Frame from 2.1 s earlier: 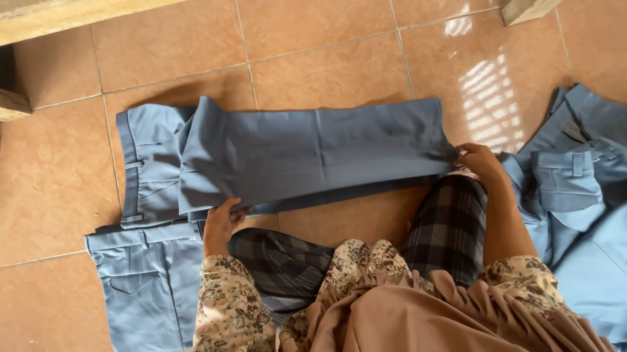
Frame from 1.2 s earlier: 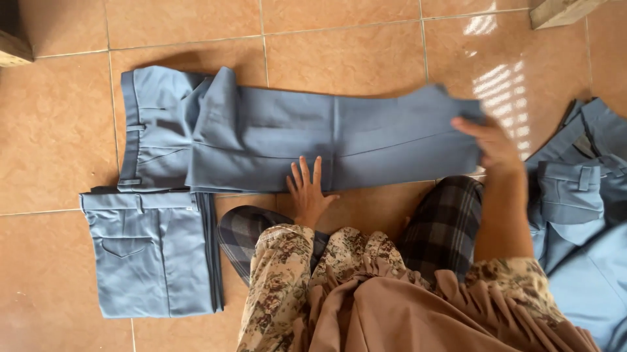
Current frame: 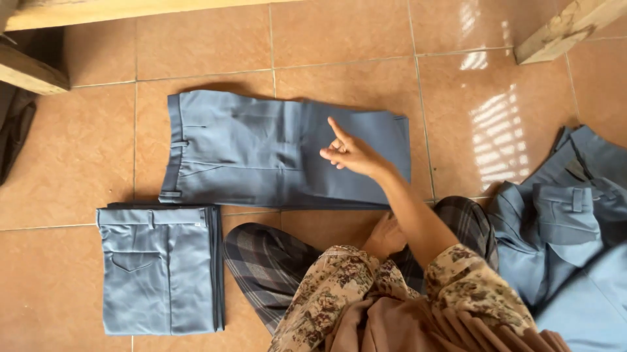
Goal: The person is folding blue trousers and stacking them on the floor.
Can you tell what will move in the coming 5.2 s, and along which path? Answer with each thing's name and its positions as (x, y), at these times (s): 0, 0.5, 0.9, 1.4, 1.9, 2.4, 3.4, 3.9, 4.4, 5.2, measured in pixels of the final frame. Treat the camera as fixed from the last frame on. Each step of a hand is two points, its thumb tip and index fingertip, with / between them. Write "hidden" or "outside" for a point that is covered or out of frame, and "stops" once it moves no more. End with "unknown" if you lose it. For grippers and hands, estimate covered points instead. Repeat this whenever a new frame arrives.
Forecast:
blue trousers: (289, 152) (280, 149) (292, 152) (316, 165) (303, 160) (319, 162) (323, 165) (281, 188) (319, 168) (322, 183)
left hand: (408, 239)/(413, 226) (296, 183)/(283, 166) (302, 196)/(296, 174) (367, 235)/(360, 209) (344, 239)/(342, 241) (288, 194)/(267, 190) (287, 194)/(269, 194) (259, 205)/(256, 193) (340, 187)/(344, 207) (320, 223)/(304, 219)
right hand: (323, 155)/(331, 121) (387, 167)/(403, 165) (411, 168)/(415, 166) (380, 144)/(389, 138) (327, 219)/(326, 192) (356, 212)/(353, 185) (344, 227)/(361, 194) (340, 225)/(331, 201) (330, 218)/(351, 222) (371, 166)/(383, 173)

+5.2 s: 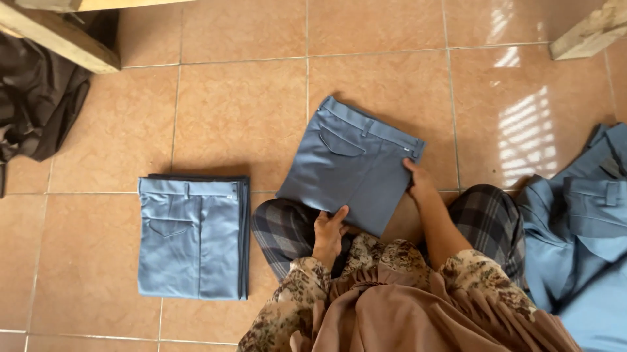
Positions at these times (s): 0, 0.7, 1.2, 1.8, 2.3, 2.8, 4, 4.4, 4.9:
blue trousers: (353, 164) (235, 180) (186, 229) (187, 231) (153, 235) stops
left hand: (349, 205)/(333, 202) (230, 215)/(222, 203) (209, 286)/(195, 291) (210, 286)/(193, 293) (193, 239)/(161, 243) (235, 178)/(206, 169) (508, 186)/(522, 156) (593, 250)/outside outside
right hand: (400, 152)/(411, 161) (307, 109)/(304, 97) (241, 195)/(251, 179) (246, 197)/(255, 178) (217, 196)/(205, 175) (259, 165)/(254, 139) (542, 189)/(585, 179) outside outside

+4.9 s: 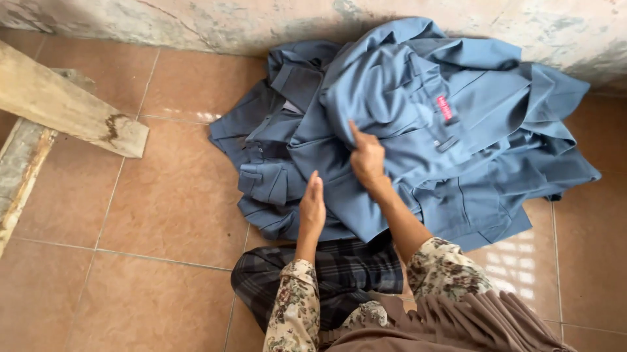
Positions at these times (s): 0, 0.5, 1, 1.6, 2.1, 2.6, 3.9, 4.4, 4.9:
blue trousers: (431, 112) (386, 151) (394, 150) (325, 178) (300, 207) (238, 229) outside outside outside
left hand: (318, 181)/(317, 172) (262, 196)/(256, 194) (378, 232)/(352, 192) (220, 251)/(225, 232) (171, 325)/(205, 282) (104, 327)/(117, 318) outside outside outside
right hand: (360, 149)/(350, 123) (318, 204)/(308, 195) (391, 187)/(400, 184) (253, 164)/(251, 153) (244, 299)/(222, 278) (239, 275)/(212, 255) outside (230, 351)/outside (198, 294)/(184, 278)

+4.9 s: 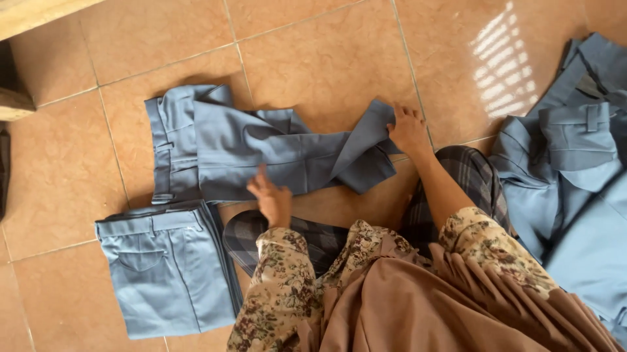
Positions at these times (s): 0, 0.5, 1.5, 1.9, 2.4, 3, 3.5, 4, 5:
blue trousers: (269, 149) (274, 148) (268, 149) (273, 144) (302, 137) (322, 139) (278, 138) (274, 138) (322, 125)
left hand: (284, 190)/(263, 164) (289, 176)/(289, 174) (273, 190)/(266, 183) (253, 180)/(251, 172) (279, 185)/(276, 173) (385, 191)/(380, 167) (270, 155)/(283, 154) (284, 174)/(277, 157) (277, 155)/(279, 164)
right hand: (387, 125)/(395, 103) (410, 105)/(419, 98) (378, 137)/(392, 128) (371, 131)/(379, 108) (435, 126)/(443, 112) (478, 84)/(480, 45) (324, 137)/(326, 106) (386, 146)/(396, 141) (310, 155)/(312, 138)

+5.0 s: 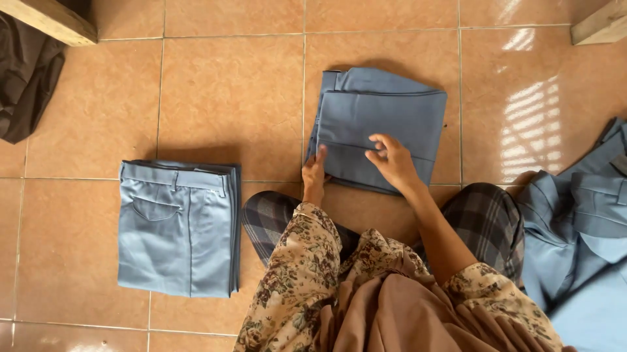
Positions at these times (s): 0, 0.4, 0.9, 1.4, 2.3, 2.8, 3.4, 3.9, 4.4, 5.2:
blue trousers: (377, 129) (383, 132) (345, 148) (370, 144) (383, 172) (239, 172) (195, 223) (289, 164) stops
left hand: (326, 145)/(321, 155) (333, 167)/(306, 156) (312, 170)/(307, 170) (370, 169)/(381, 188) (372, 207)/(352, 194) (221, 231)/(199, 215) (230, 270)/(206, 278) (206, 259)/(171, 266) (273, 168)/(244, 152) (455, 151)/(451, 122)
right hand: (367, 154)/(373, 139) (376, 201)/(390, 165) (370, 200)/(367, 172) (392, 183)/(398, 192) (437, 143)/(444, 151) (293, 94)/(306, 79) (254, 181)/(268, 162) (243, 180)/(229, 156) (293, 154)/(291, 129) (474, 148)/(504, 126)

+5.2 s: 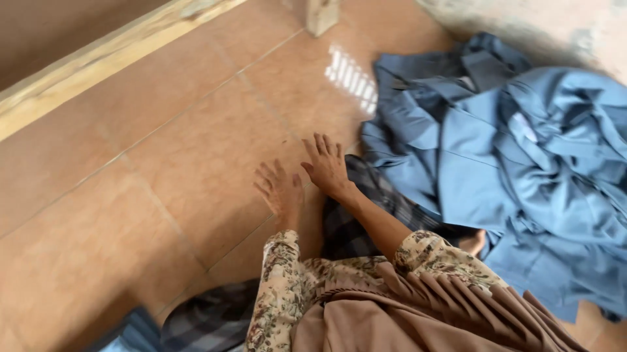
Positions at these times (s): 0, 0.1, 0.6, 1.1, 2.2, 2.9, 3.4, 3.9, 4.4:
blue trousers: (558, 137) (558, 137) (558, 137) (590, 147) (516, 135) (492, 132) (482, 130) (443, 140) (426, 149)
left hand: (296, 175)/(275, 160) (335, 162)/(317, 145) (482, 177)/(488, 152) (500, 145)/(486, 137) (385, 114)/(385, 112) (317, 160)/(314, 154) (361, 153)/(340, 159) (289, 162)/(290, 166) (292, 166)/(294, 173)
right hand: (303, 164)/(305, 139) (336, 155)/(342, 130) (532, 137)/(577, 116) (528, 143)/(535, 137) (524, 150)/(528, 129) (407, 54)/(410, 62) (378, 143)/(377, 139) (340, 169)/(332, 157) (322, 198)/(314, 173)

